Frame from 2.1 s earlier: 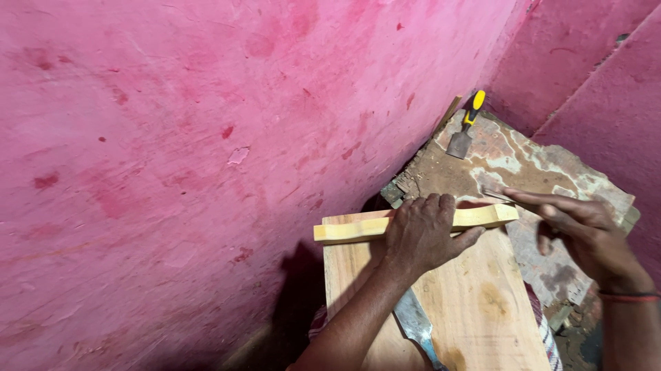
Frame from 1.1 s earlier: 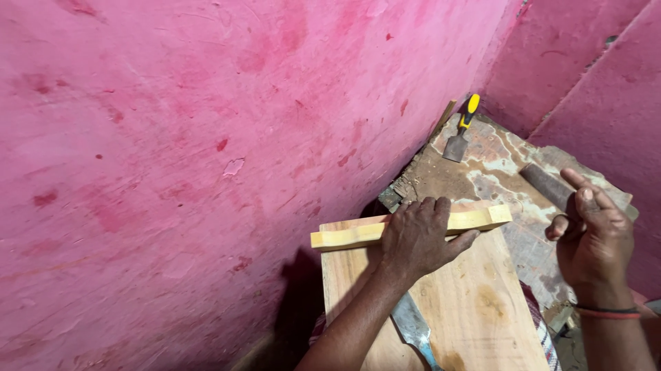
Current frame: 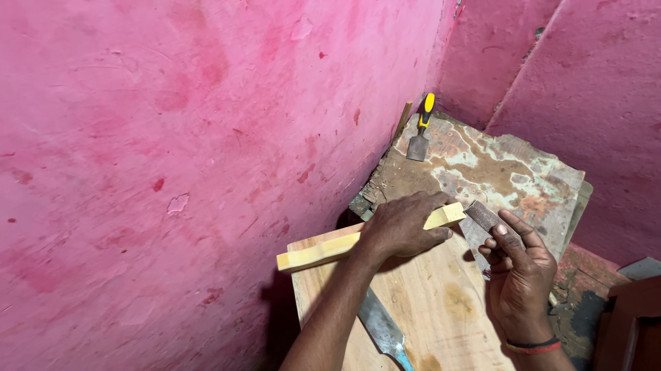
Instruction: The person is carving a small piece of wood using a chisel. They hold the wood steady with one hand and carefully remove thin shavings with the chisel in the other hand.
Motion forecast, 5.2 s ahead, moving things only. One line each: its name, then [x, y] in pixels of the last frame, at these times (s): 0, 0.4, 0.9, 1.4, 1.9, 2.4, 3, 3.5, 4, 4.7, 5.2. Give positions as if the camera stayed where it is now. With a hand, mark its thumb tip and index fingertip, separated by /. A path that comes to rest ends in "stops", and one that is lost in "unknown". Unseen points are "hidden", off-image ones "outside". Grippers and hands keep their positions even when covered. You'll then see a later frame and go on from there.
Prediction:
curved pale wooden strip: [372, 238] [372, 239] [376, 241] [380, 249] [378, 249] [381, 245] [378, 247] [380, 244] stops
folded piece of sandpaper: [487, 220] [490, 221] [497, 227] [506, 247] [498, 252] [491, 259] [486, 255] [479, 248] [472, 248] [470, 248] [473, 256]
left hand: [450, 237]/[446, 197] [454, 234]/[443, 204] [470, 235]/[432, 196] [488, 245]/[431, 217] [470, 253]/[434, 213] [459, 250]/[439, 214] [429, 253]/[417, 228] stops
right hand: [503, 231]/[504, 215] [503, 231]/[508, 218] [509, 236]/[513, 225] [519, 248]/[522, 233] [505, 255]/[502, 237] [479, 265]/[481, 247] [476, 265]/[477, 234] [477, 266]/[483, 228] [475, 266]/[480, 229] [473, 258]/[478, 222] [479, 262]/[482, 229]

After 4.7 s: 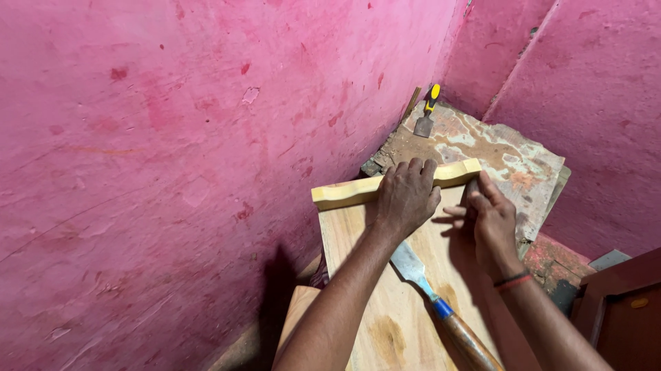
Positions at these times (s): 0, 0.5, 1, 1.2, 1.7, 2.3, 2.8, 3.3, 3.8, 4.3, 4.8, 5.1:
folded piece of sandpaper: [473, 192] [476, 194] [486, 176] [479, 189] [475, 191] [477, 189] [485, 177] [474, 192] [485, 176] [474, 191] [484, 176] [482, 184]
right hand: [476, 197]/[481, 171] [482, 196]/[484, 174] [486, 192]/[488, 165] [484, 196]/[483, 172] [482, 196]/[480, 171] [485, 190]/[482, 165] [487, 189]/[478, 169] [483, 194]/[481, 171] [485, 193]/[482, 169] [482, 195]/[482, 172] [488, 190]/[490, 163] [487, 194]/[482, 169]

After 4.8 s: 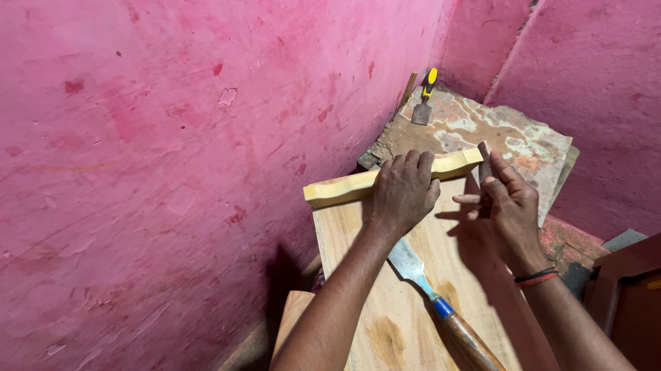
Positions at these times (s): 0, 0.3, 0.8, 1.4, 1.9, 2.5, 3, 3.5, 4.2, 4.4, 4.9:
folded piece of sandpaper: [484, 164] [482, 173] [479, 175] [487, 163] [481, 168] [479, 177] [483, 173] [476, 181] [473, 183] [483, 166] [473, 183]
right hand: [488, 179]/[490, 150] [488, 183]/[482, 156] [488, 185]/[488, 157] [491, 180]/[491, 151] [486, 183]/[485, 154] [488, 185]/[487, 158] [486, 185]/[484, 157] [485, 188]/[485, 160] [484, 188]/[483, 161] [487, 183]/[484, 154] [482, 190]/[482, 163]

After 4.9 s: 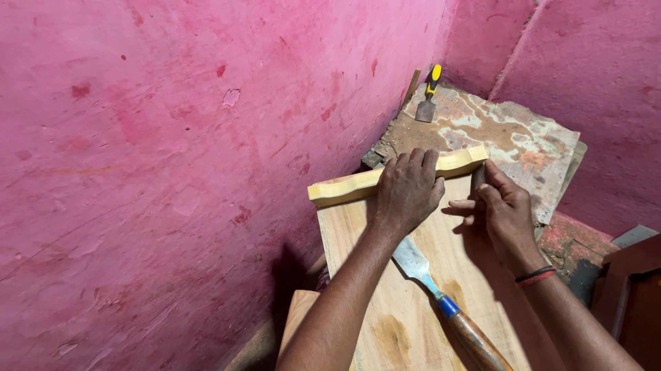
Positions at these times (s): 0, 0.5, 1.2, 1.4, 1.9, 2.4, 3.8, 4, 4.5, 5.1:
folded piece of sandpaper: [478, 180] [488, 165] [488, 163] [483, 177] [489, 163] [479, 180] [489, 168] [479, 180] [488, 166] [482, 178]

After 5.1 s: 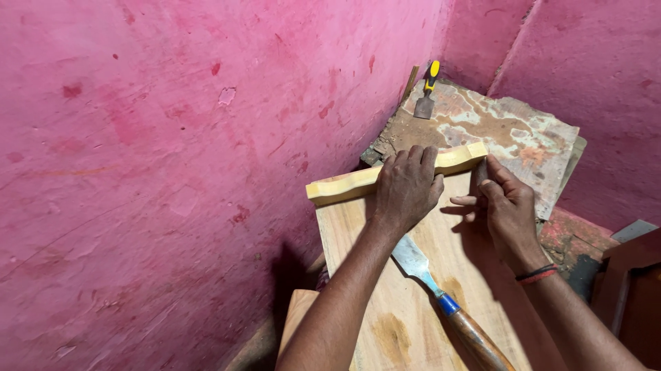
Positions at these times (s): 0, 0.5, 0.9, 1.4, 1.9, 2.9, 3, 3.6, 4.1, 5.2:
folded piece of sandpaper: [481, 174] [480, 173] [479, 175] [485, 166] [481, 174] [485, 165] [488, 160] [489, 160] [477, 177] [529, 136]
right hand: [488, 182]/[488, 154] [487, 183]/[488, 153] [486, 182]/[487, 157] [489, 180]/[490, 151] [488, 181]/[489, 154] [490, 179]/[490, 151] [492, 178]/[491, 149] [494, 177]/[495, 146] [484, 184]/[484, 156] [557, 148]/[552, 137]

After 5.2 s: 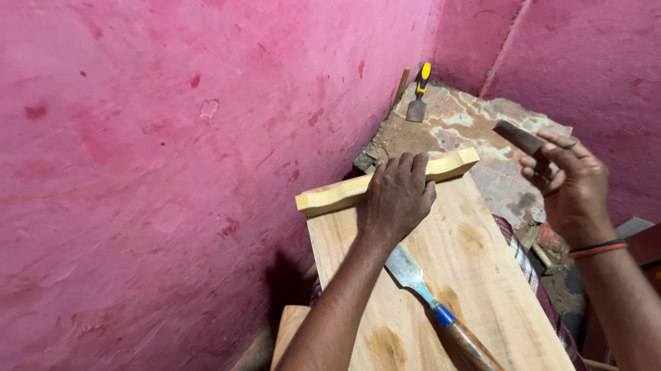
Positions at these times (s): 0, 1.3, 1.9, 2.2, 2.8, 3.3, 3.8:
folded piece of sandpaper: [522, 139] [472, 176] [473, 173] [477, 170] [482, 165] stops
left hand: [430, 185]/[422, 160] [468, 204]/[436, 164] [474, 198]/[438, 161] [473, 198]/[439, 159] [428, 199]/[406, 166] [429, 196]/[403, 171] [429, 194]/[402, 172]
right hand: [551, 151]/[545, 140] [481, 156]/[473, 147] [485, 154]/[478, 144] [490, 153]/[485, 145] [495, 148]/[489, 138] stops

